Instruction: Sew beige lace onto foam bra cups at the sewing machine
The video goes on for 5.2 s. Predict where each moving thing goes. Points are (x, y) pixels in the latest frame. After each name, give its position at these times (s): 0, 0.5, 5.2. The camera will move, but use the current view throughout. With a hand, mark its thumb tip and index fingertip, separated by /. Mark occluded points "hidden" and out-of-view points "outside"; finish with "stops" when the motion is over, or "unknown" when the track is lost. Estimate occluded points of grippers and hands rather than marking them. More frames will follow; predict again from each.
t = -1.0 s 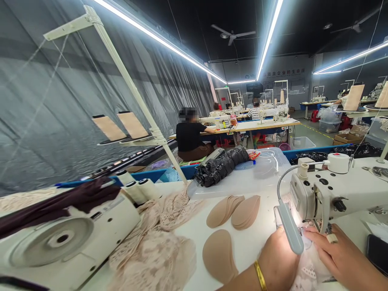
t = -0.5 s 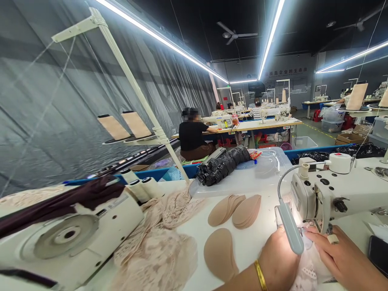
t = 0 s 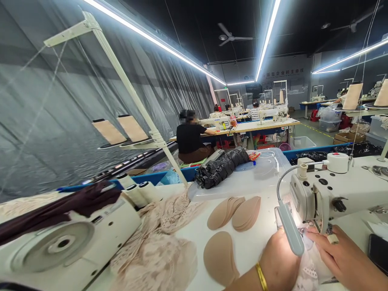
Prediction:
beige lace-covered bra cup: (308, 264) (308, 264) outside

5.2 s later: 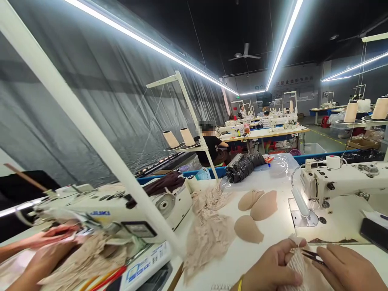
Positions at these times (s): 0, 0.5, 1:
beige lace-covered bra cup: (298, 267) (244, 246) (240, 242)
dark metal thread snips: hidden (353, 238) (370, 248)
left hand: (306, 290)/(309, 246) (244, 218)/(244, 212) (303, 266)/(295, 263)

